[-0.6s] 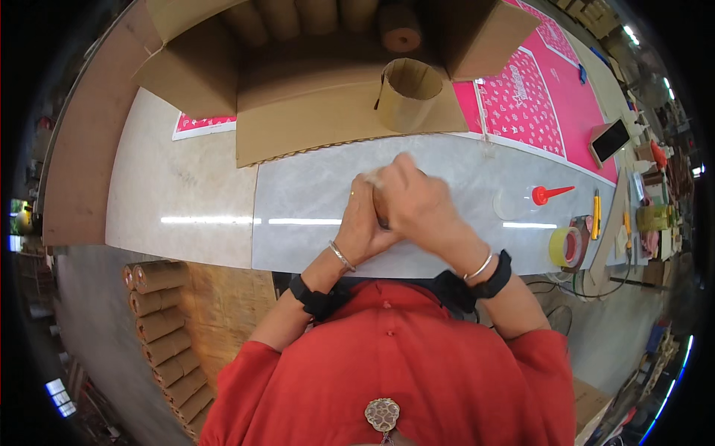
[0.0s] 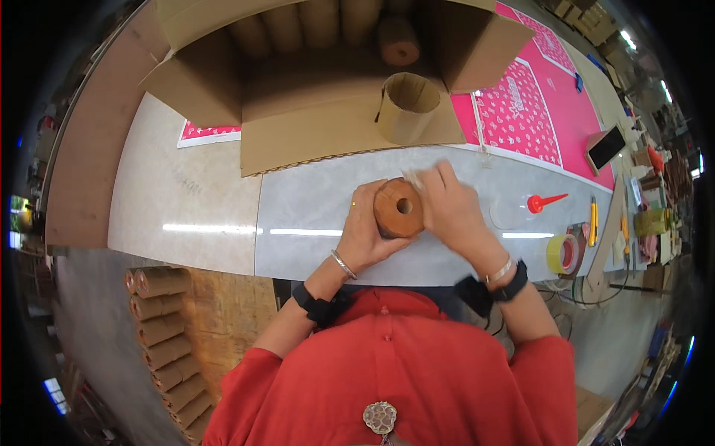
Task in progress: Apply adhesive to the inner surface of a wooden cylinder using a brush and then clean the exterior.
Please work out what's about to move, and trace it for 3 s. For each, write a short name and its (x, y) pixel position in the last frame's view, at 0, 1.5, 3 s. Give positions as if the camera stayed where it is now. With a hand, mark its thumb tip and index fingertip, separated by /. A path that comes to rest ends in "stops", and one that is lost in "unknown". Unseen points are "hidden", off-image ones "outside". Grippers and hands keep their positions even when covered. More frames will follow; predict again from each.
reddish-brown wooden cylinder: (399, 210) (443, 211) (417, 235)
brown cardboard sleeve: (408, 108) (408, 108) (340, 221)
stained white cloth: (414, 178) (461, 190) (461, 190)
left hand: (410, 230)/(389, 179) (409, 209)/(417, 129) (330, 241)/(330, 228)
right hand: (416, 199)/(415, 177) (478, 217)/(451, 197) (439, 233)/(432, 212)

